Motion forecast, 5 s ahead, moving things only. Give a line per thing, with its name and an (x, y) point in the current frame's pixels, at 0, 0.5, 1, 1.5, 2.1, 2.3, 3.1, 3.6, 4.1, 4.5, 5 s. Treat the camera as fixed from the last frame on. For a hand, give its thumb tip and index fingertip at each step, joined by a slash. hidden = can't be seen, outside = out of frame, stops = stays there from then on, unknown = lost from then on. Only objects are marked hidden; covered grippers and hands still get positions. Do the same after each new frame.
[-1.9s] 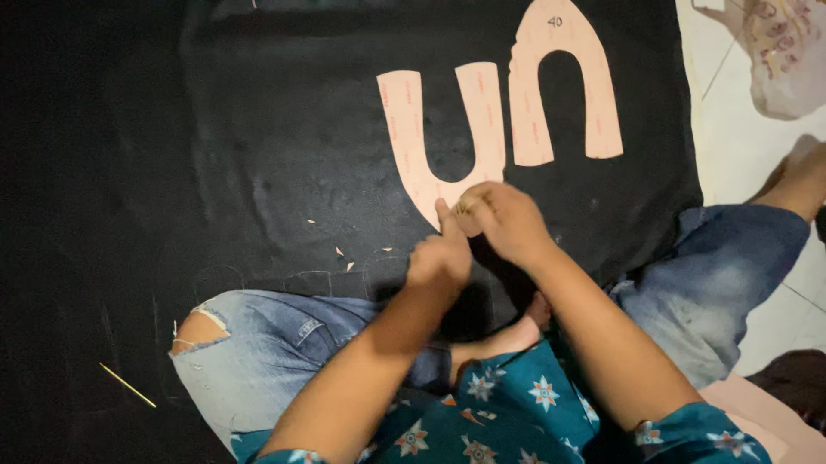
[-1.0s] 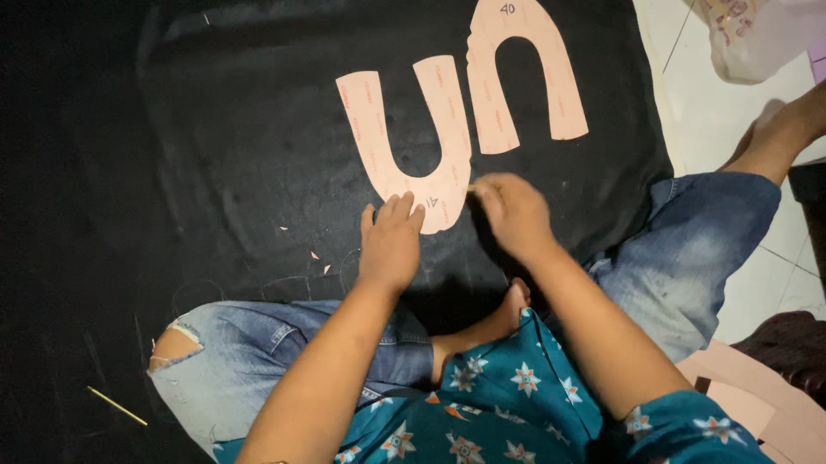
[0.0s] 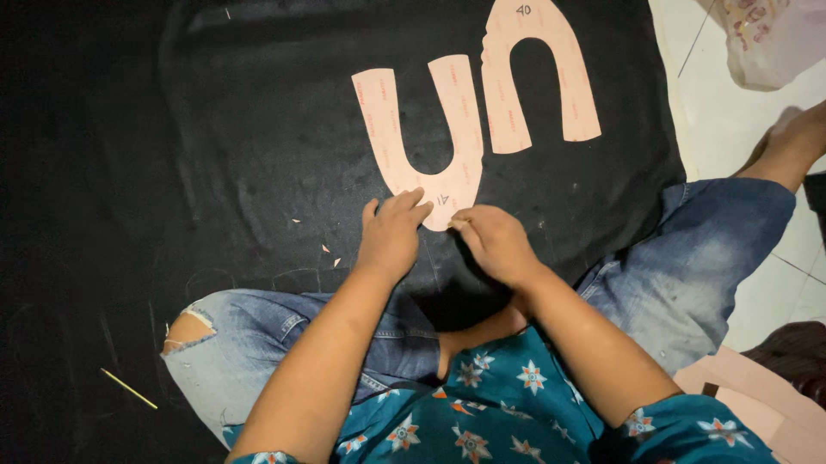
pink U-shaped shoe pattern marked 41: (438, 189) (437, 190) (438, 190) (437, 188) (437, 186) (438, 187) (397, 174) (261, 179) (278, 210) (344, 134) (371, 37)
thin gold marking pen refill: (453, 224) (444, 225) (459, 219) (487, 176) (485, 166) (471, 207) hidden hidden hidden hidden (455, 115)
left hand: (410, 224)/(430, 207) (404, 225)/(428, 208) (413, 227)/(430, 209) (417, 227)/(429, 207) (417, 232)/(431, 206) (418, 232)/(430, 206) (363, 169)/(367, 168) (240, 189)/(235, 176) (270, 190)/(277, 184) (293, 177)/(289, 148) (343, 151)/(321, 123)
right hand: (459, 225)/(458, 221) (447, 229)/(447, 225) (462, 225)/(462, 222) (494, 170)/(494, 170) (491, 166)/(489, 163) (484, 204)/(482, 204) (471, 216)/(460, 206) (528, 225)/(516, 210) (484, 194)/(458, 215) (442, 203)/(436, 208) (437, 118)/(445, 112)

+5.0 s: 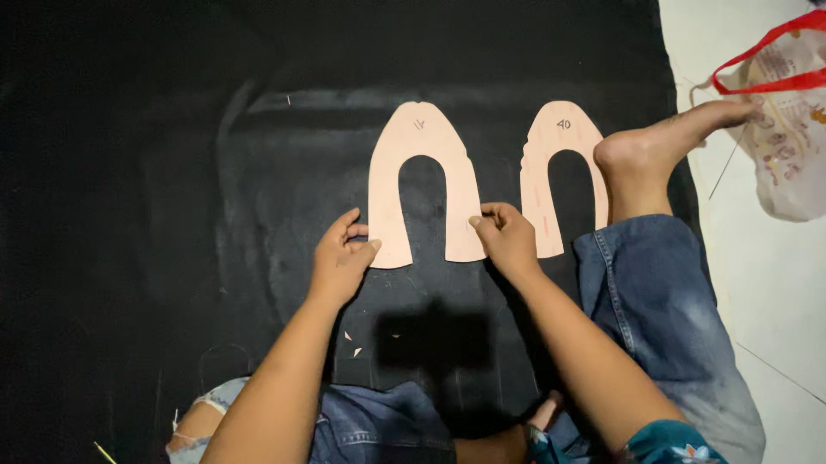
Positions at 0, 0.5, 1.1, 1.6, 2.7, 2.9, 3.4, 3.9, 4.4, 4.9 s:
thin gold marking pen refill: (492, 217) (482, 228) (486, 237) (495, 240) (499, 241) (501, 241) (497, 242) (495, 241) (494, 241) (504, 241)
left hand: (377, 243)/(358, 210) (370, 249)/(346, 217) (378, 251)/(358, 222) stops
right hand: (474, 218)/(481, 210) (466, 238)/(476, 213) (472, 249)/(479, 223) (482, 245)/(484, 228) (478, 253)/(486, 227) (478, 253)/(485, 227) (476, 259)/(481, 226) (475, 262)/(479, 224) (475, 261)/(478, 223) (494, 248)/(488, 232)

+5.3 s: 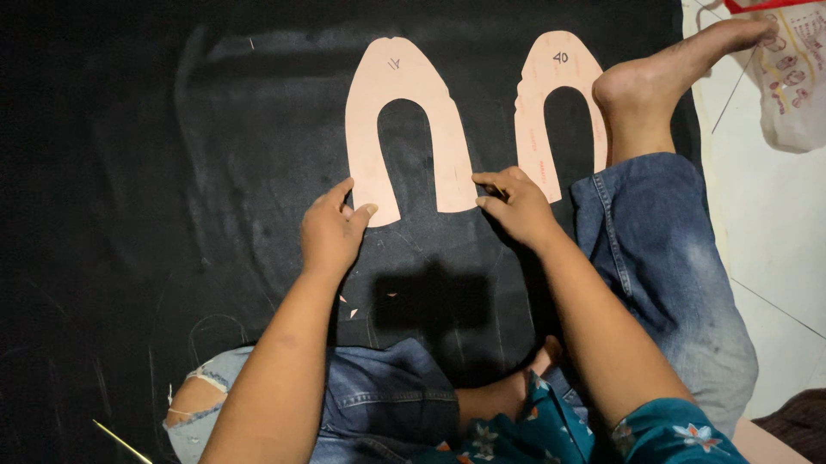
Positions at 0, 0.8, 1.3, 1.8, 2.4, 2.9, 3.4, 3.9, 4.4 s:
left hand: (373, 209)/(350, 180) (372, 212)/(351, 184) (381, 224)/(363, 182) (383, 232)/(361, 183) (382, 230)/(362, 182) (381, 229)/(362, 183) (372, 221)/(363, 181) (361, 216)/(359, 180) (366, 214)/(360, 179)

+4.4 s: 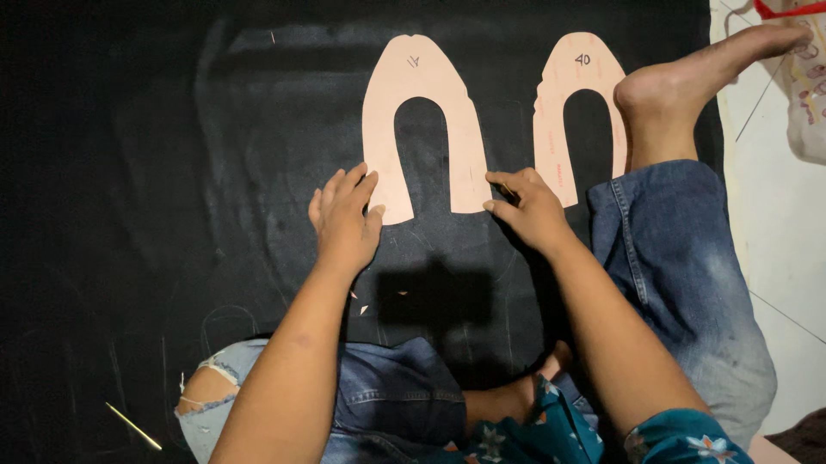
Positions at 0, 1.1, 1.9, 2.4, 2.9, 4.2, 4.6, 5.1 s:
thin gold marking pen refill: (507, 191) (507, 191) (509, 189) (400, 157) (365, 203) (367, 200) (367, 202) (362, 173)
left hand: (380, 211)/(375, 176) (375, 211)/(371, 176) (465, 193)/(405, 152) (453, 192)/(411, 155) (449, 207)/(428, 166) (446, 201)/(422, 159) (448, 206)/(424, 158) (455, 208)/(425, 152)
right hand: (488, 207)/(489, 176) (488, 207)/(489, 176) (488, 205)/(492, 175) (407, 148)/(403, 154) (362, 201)/(365, 204) (364, 193)/(367, 196) (364, 200)/(366, 199) (361, 163)/(359, 163)

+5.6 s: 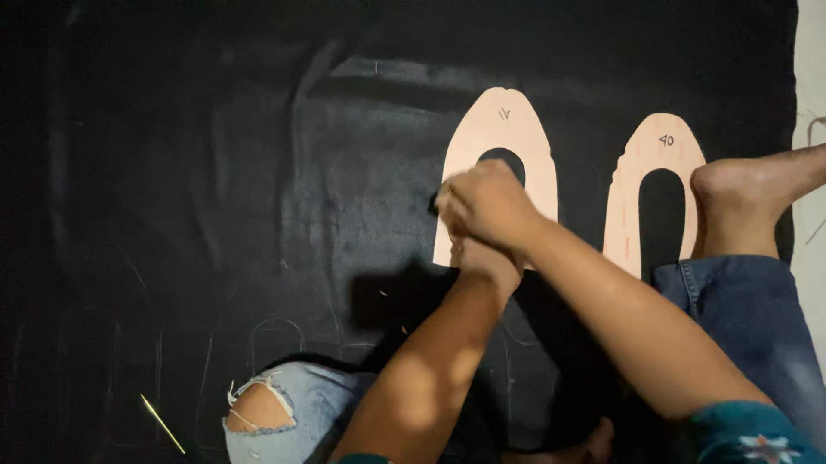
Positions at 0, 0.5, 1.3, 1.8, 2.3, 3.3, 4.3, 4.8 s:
thin gold marking pen refill: (441, 201) (459, 128) (503, 75) (504, 77) (509, 76) (526, 82) (543, 100) (545, 102)
left hand: (520, 261)/(494, 194) (516, 254)/(506, 172) (512, 245)/(517, 159) (499, 232)/(519, 156) (498, 197)/(513, 133) (489, 202)/(518, 134) (481, 202)/(515, 141) (507, 218)/(520, 148)
right hand: (445, 197)/(441, 195) (450, 118)/(455, 119) (488, 62)/(492, 61) (505, 56)/(507, 57) (511, 57)/(515, 57) (526, 66)/(532, 68) (544, 85)/(548, 87) (547, 89)/(549, 90)

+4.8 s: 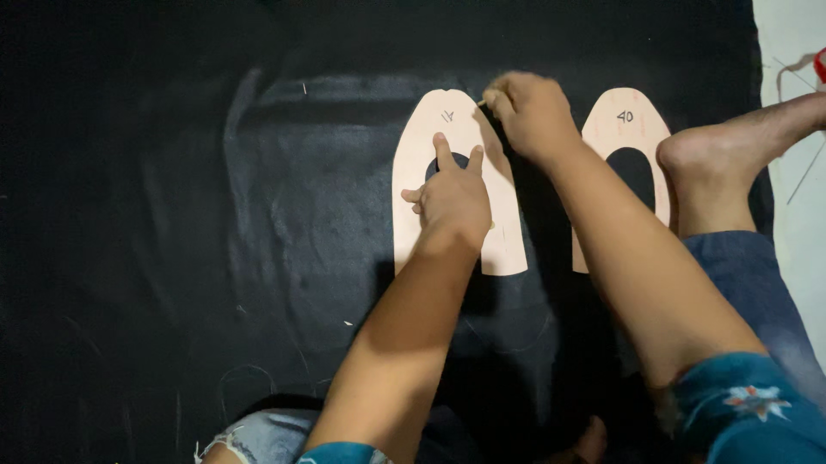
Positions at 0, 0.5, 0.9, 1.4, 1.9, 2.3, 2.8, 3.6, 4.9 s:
thin gold marking pen refill: (484, 102) (506, 132) (528, 216) (534, 237) (513, 154) (479, 103) (526, 244) (531, 235) (538, 271)
left hand: (469, 226)/(472, 149) (472, 231)/(477, 153) (494, 240)/(482, 153) (499, 237)/(481, 160) (498, 251)/(480, 160) (496, 246)/(477, 164) (496, 252)/(489, 186) (500, 273)/(492, 189) (501, 273)/(491, 191)
right hand: (483, 89)/(488, 88) (510, 116)/(514, 118) (536, 206)/(535, 204) (542, 238)/(540, 233) (515, 153)/(514, 155) (481, 95)/(481, 92) (532, 241)/(524, 234) (538, 237)/(533, 233) (551, 274)/(545, 268)

